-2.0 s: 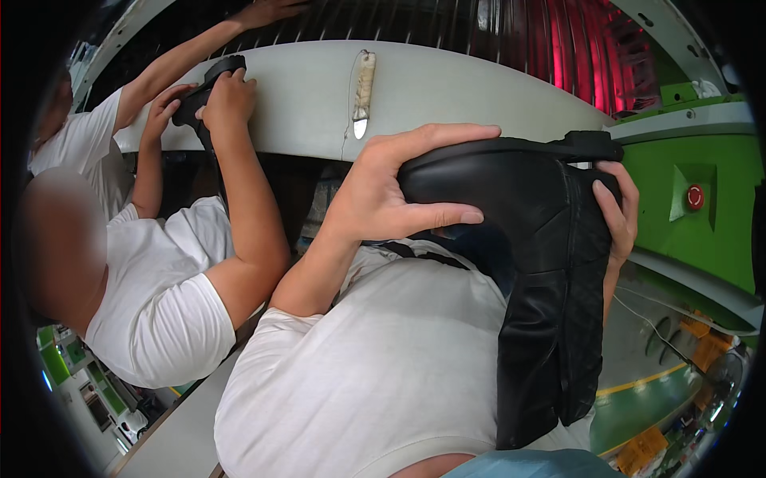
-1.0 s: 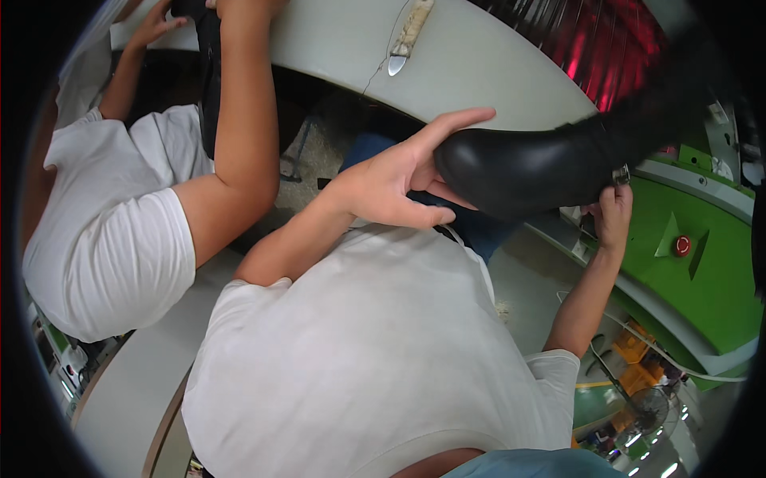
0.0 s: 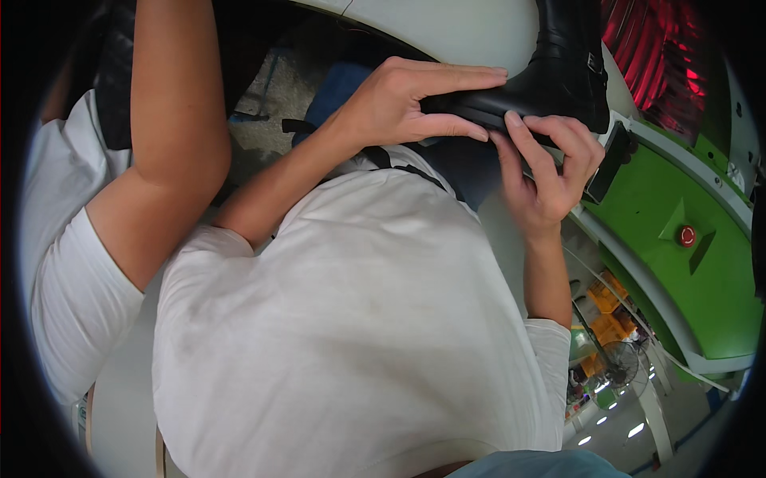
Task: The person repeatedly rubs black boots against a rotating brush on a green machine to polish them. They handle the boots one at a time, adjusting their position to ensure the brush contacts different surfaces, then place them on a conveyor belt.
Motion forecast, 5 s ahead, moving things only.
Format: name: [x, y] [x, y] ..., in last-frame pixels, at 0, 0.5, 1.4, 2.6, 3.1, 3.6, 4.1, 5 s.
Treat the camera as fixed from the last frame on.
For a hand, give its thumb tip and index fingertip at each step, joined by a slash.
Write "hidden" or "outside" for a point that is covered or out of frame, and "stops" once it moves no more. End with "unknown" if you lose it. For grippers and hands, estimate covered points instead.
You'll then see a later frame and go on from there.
black buckled boot: [563, 72] [562, 71] [563, 92] [585, 58] [683, 146] [663, 65] [687, 87] [673, 145]
left hand: [470, 135]/[498, 78] [476, 128]/[498, 82] [500, 134]/[515, 99] [503, 129]/[531, 69] [650, 174]/[749, 168] [665, 113]/[697, 61] [661, 120]/[704, 78] [653, 168]/[693, 122]
right hand: [496, 131]/[508, 116] [500, 137]/[529, 119] [534, 137]/[575, 116] [604, 92]/[591, 66] [660, 157]/[706, 112] [704, 162]/[688, 104] [711, 161]/[695, 108] [679, 177]/[673, 135]

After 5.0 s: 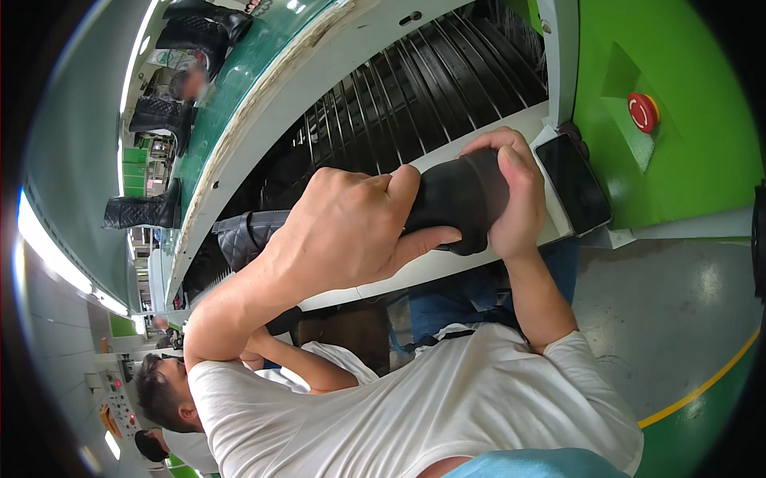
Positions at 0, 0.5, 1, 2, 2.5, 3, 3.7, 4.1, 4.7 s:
black buckled boot: [425, 209] [420, 195] [370, 234] [418, 247] [430, 254] [435, 248] [404, 227] [384, 217] [433, 245]
left hand: [439, 240]/[396, 191] [437, 221]/[391, 184] [329, 236]/[350, 218] [440, 281]/[401, 234] [444, 273]/[414, 231] [450, 279]/[415, 235] [478, 259]/[458, 210] [469, 262]/[448, 212] [429, 298]/[393, 276]
right hand: [508, 153]/[469, 152] [479, 147]/[460, 149] [441, 276]/[429, 192] [469, 261]/[462, 260] [458, 257]/[450, 236] [484, 255]/[463, 237] [502, 244]/[481, 204] [468, 252]/[448, 197] [470, 288]/[446, 268]

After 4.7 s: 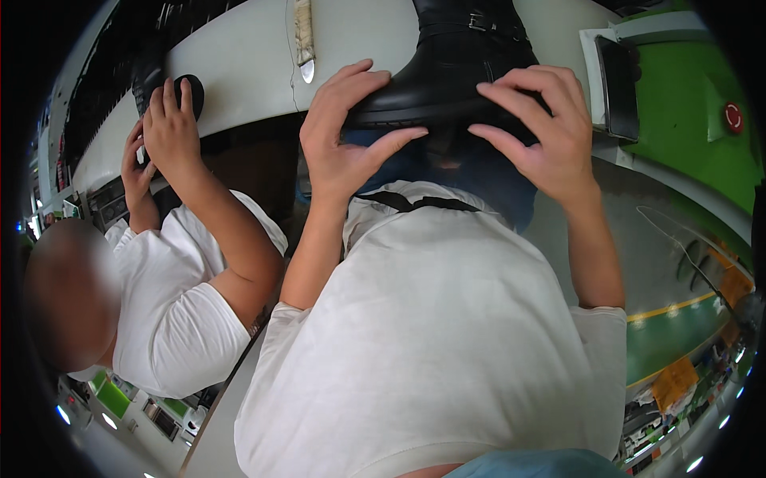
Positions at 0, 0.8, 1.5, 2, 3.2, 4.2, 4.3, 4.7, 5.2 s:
black buckled boot: [467, 54] [467, 34] [451, 7] [559, 56] [618, 82] hidden hidden hidden hidden
left hand: [415, 126]/[381, 77] [451, 125]/[430, 88] [404, 64]/[398, 59] [253, 69]/[338, 41] [314, 92]/outside [434, 63]/[432, 53] [432, 64]/[431, 54] [427, 60]/[426, 53] [431, 57]/[429, 51]
right hand: [488, 130]/[488, 89] [487, 114]/[484, 48] [517, 27]/[505, 10] [579, 152]/[593, 85] [573, 163]/[577, 92] unknown

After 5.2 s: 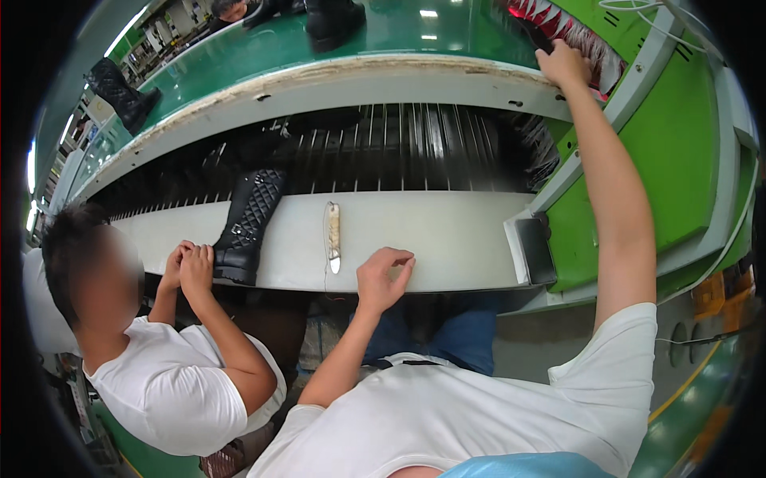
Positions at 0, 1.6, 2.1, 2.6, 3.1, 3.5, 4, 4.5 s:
black boot without sole: hidden hidden [507, 155] [406, 143] [397, 144] stops
black buckled boot: hidden hidden hidden hidden hidden [536, 163] [500, 189] [462, 232]
left hand: [409, 260]/[408, 256] [463, 201]/[459, 197] [502, 126]/[488, 122] [418, 99]/[410, 94] [550, 159]/[550, 145] [531, 146]/[527, 142] [486, 147]/[475, 157] [450, 165]/[432, 184]
right hand: [532, 49]/[551, 40] [532, 41]/[542, 36] [548, 34]/[551, 41] unknown

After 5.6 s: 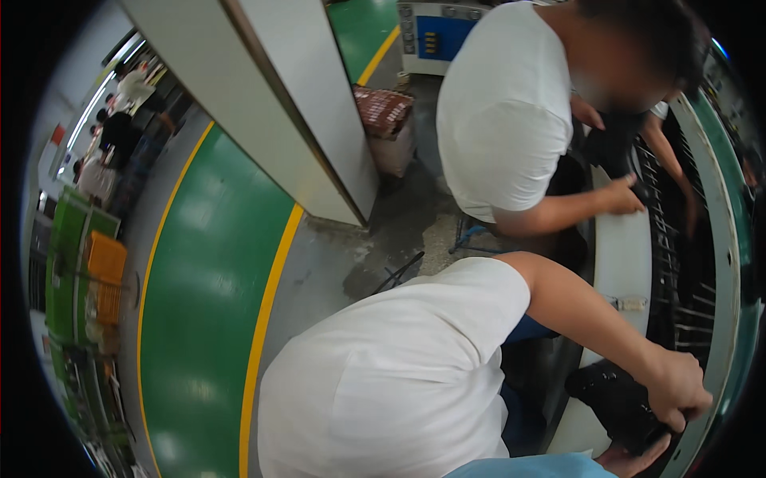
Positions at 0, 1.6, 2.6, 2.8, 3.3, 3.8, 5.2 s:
black buckled boot: [620, 404] [608, 378] [635, 411] [626, 403] [603, 416] [603, 421] [678, 406]
left hand: [669, 430]/[677, 418] [684, 419]/[698, 410] [584, 406]/[625, 383] [581, 396]/[621, 372] [570, 394]/[615, 374] [568, 394]/[613, 376] [650, 410]/[651, 407]
right hand: [655, 440]/[666, 435] [623, 363]/[622, 349] [601, 419]/[603, 414] [605, 410]/[604, 404] unknown

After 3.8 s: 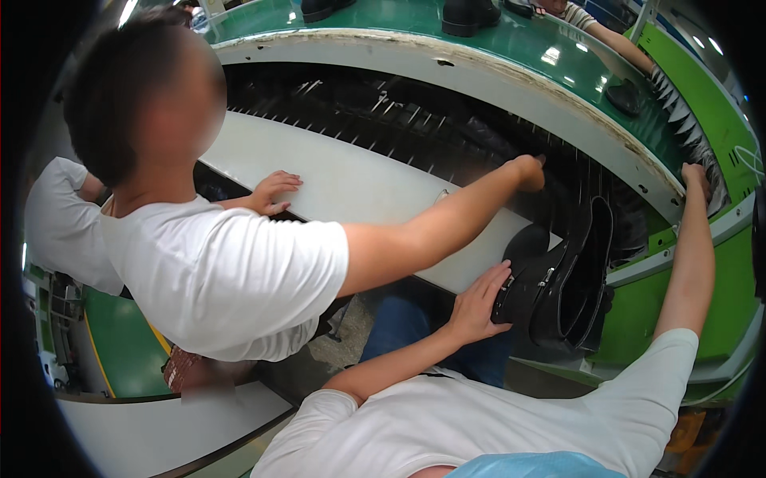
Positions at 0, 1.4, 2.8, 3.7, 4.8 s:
black buckled boot: [557, 287] [590, 265] [561, 305] [587, 356] [537, 337]
black rubber sole: hidden [554, 356] [501, 236] [519, 238] [567, 229]
left hand: [508, 319]/[509, 268] [562, 323]/[562, 312] [503, 177]/[500, 187] [527, 181]/[529, 184] [558, 230]/[565, 214]
right hand: [688, 166]/[699, 167] [579, 344]/[601, 320] [577, 311]/[565, 303] [550, 346]/[524, 333] [554, 338]/[499, 304]

